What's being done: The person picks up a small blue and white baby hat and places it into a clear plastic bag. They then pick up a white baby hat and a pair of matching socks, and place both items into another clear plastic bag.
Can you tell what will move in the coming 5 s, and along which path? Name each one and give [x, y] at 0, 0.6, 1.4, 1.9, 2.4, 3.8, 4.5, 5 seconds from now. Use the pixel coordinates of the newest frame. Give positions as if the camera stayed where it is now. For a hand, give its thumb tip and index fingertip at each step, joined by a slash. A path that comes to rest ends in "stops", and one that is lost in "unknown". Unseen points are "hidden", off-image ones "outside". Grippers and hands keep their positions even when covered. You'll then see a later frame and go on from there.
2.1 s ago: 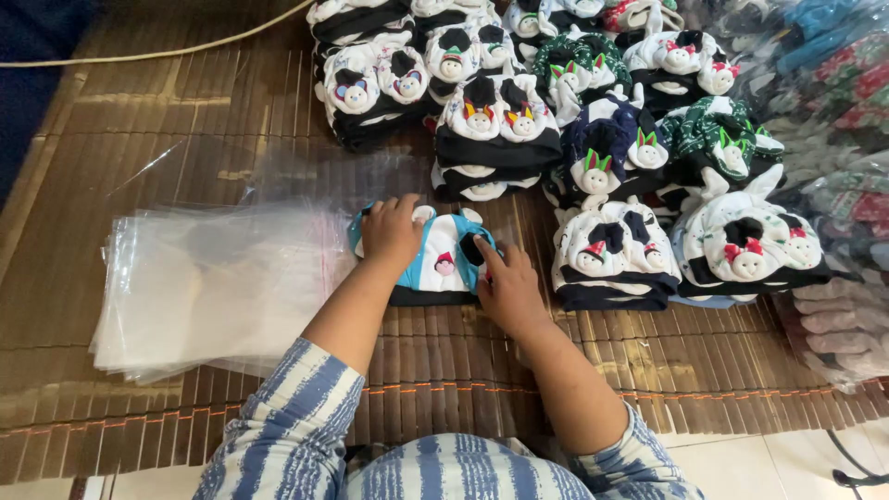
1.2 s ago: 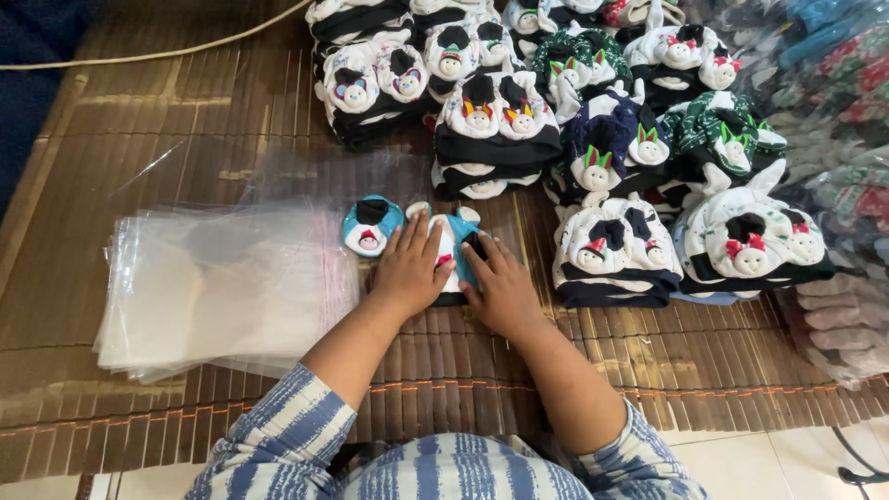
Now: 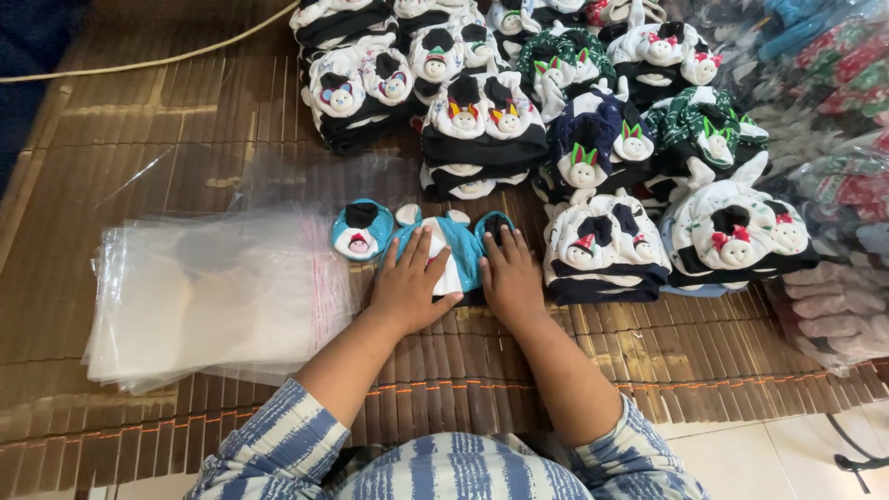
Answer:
blue baby bootie with doll face: [495, 232] [501, 242] [501, 242] [496, 230] [498, 232] [484, 273] [484, 278] [475, 289]
left hand: [459, 297]/[447, 247] [384, 240]/[378, 210] [362, 242]/[364, 223] [436, 305]/[440, 265] [446, 284]/[449, 261] [450, 254]/[460, 246] [425, 265]/[435, 261] [400, 259]/[405, 264]
right hand: [483, 260]/[487, 234] [424, 309]/[420, 266] [422, 312]/[421, 265] [489, 276]/[474, 233] [511, 280]/[490, 243] [470, 292]/[471, 278] [489, 281]/[483, 279] [481, 292]/[481, 278]

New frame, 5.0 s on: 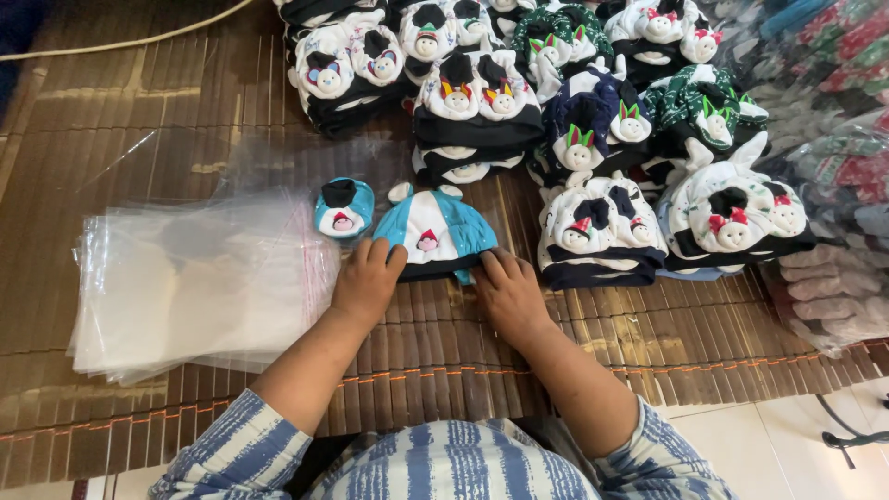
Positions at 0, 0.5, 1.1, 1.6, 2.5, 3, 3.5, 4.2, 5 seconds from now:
blue baby bootie with doll face: [343, 208] [343, 208] [343, 204] [343, 206] [343, 210] [343, 210] [343, 210] [349, 206] [457, 238]
left hand: [391, 248]/[395, 253] [390, 282]/[397, 259] [373, 240]/[359, 210] [373, 239]/[360, 211] [425, 242]/[419, 205] [443, 268]/[435, 228] [443, 268]/[433, 228] [343, 212]/[315, 181] [422, 281]/[415, 250]
right hand: [474, 281]/[474, 267] [464, 287]/[477, 277] [459, 278]/[455, 257] [458, 277]/[453, 259] [486, 243]/[488, 211] [447, 275]/[449, 240] [448, 275]/[448, 239] [444, 274]/[449, 238] [478, 257]/[471, 230]

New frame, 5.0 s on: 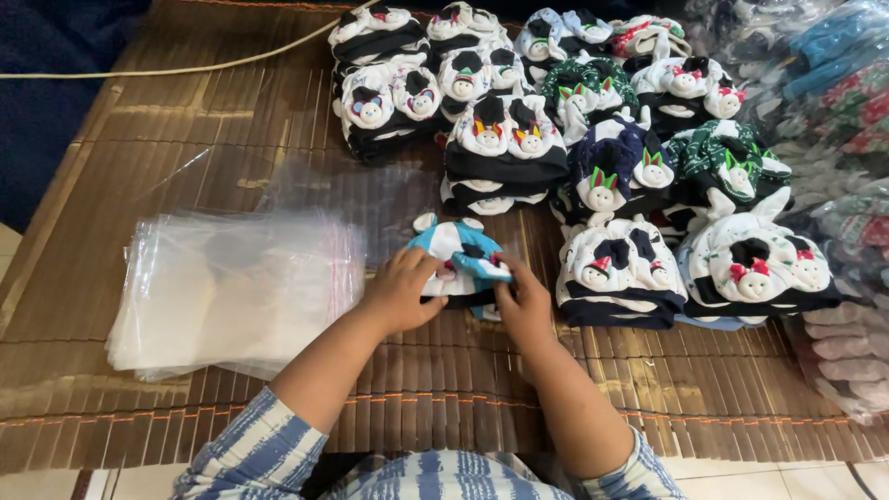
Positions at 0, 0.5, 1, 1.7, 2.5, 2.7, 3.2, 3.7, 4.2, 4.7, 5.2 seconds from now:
blue baby bootie with doll face: [481, 265] [459, 276] [434, 288] [427, 297] [420, 306] [421, 304] [418, 307] [432, 309] stops
left hand: [443, 304]/[439, 274] [429, 281]/[427, 269] [430, 259]/[430, 253] [433, 277]/[439, 270] [408, 283]/[428, 263] [409, 289]/[428, 258] [407, 292]/[437, 258] [402, 295]/[408, 267] [401, 286]/[415, 284] [413, 301]/[415, 285] [447, 270]/[449, 239]
right hand: [500, 285]/[495, 258] [469, 305]/[481, 260] [438, 305]/[428, 292] [434, 312]/[433, 295] [437, 322]/[429, 304] [435, 316]/[425, 302] [433, 319]/[417, 304] [494, 301]/[493, 282] [511, 295]/[506, 288] [507, 307]/[506, 287] [462, 281]/[458, 252]

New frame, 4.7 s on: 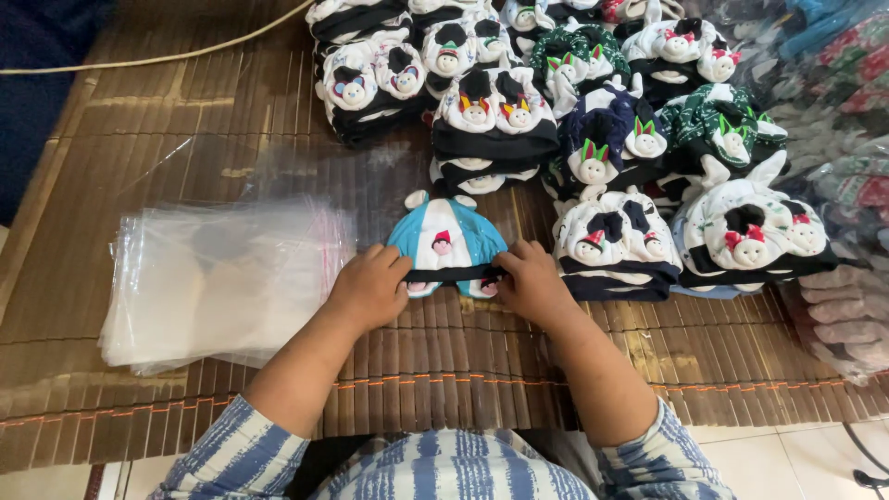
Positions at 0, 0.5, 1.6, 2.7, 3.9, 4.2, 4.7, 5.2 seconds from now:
blue baby bootie with doll face: [421, 287] [421, 287] [421, 287] [421, 287] [435, 299] stops
left hand: [405, 284]/[407, 268] [438, 251]/[439, 220] [429, 250]/[435, 221] [414, 245]/[383, 243] [443, 260]/[410, 217] [432, 250]/[414, 227] [439, 251]/[423, 235] [437, 252]/[423, 236]
right hand: [501, 286]/[499, 266] [454, 262]/[449, 232] [439, 282]/[436, 256] [476, 256]/[509, 249] [469, 259]/[490, 234] [455, 256]/[477, 224] [445, 265]/[460, 229] [450, 263]/[463, 226]

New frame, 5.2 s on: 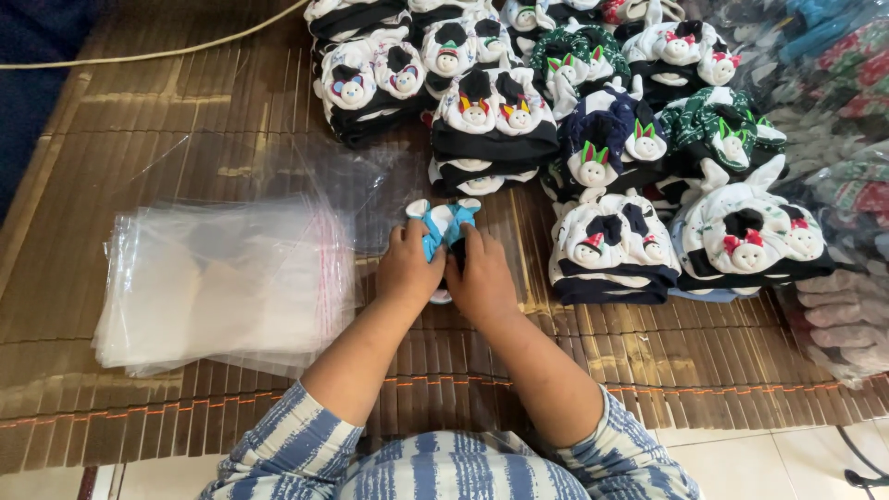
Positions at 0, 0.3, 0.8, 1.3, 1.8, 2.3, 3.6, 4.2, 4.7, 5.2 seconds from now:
left hand: [437, 252]/[424, 236] [433, 257]/[424, 238] [413, 255]/[410, 238] [450, 257]/[440, 219] [444, 252]/[435, 217] [445, 253]/[433, 215] [452, 269]/[443, 227] [453, 269]/[443, 227] [454, 267]/[447, 224] [451, 261]/[446, 222]
right hand: [450, 264]/[464, 226] [449, 265]/[458, 226] [485, 274]/[489, 239] [450, 264]/[451, 229] [450, 271]/[453, 230] [450, 273]/[452, 238] [461, 282]/[468, 241] [460, 282]/[475, 238] [476, 266]/[488, 222] [477, 278]/[478, 239]

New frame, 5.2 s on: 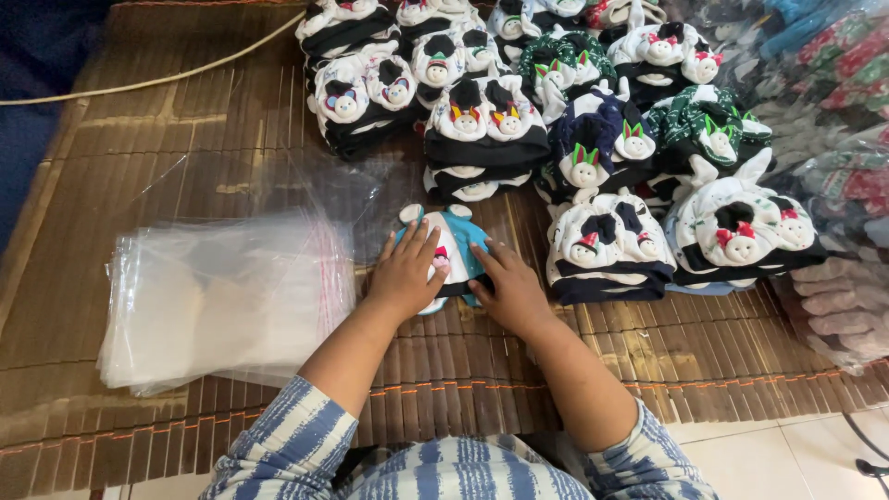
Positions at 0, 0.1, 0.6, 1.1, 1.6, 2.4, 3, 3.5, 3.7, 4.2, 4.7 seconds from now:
left hand: [444, 269]/[437, 230] [444, 270]/[438, 231] [439, 270]/[436, 250] [439, 261]/[436, 255] [437, 248]/[429, 237] [437, 265]/[428, 232] [422, 245]/[414, 217] [429, 266]/[429, 233] [436, 293]/[434, 250] [438, 318]/[434, 257] [437, 320]/[433, 257]
right hand: [470, 284]/[470, 245] [470, 284]/[470, 245] [469, 283]/[468, 244] [469, 284]/[468, 245] [467, 284]/[468, 246] [455, 290]/[458, 245] [445, 305]/[431, 270] [459, 300]/[454, 255] [490, 293]/[483, 252] [488, 312]/[469, 274] [488, 314]/[469, 276]

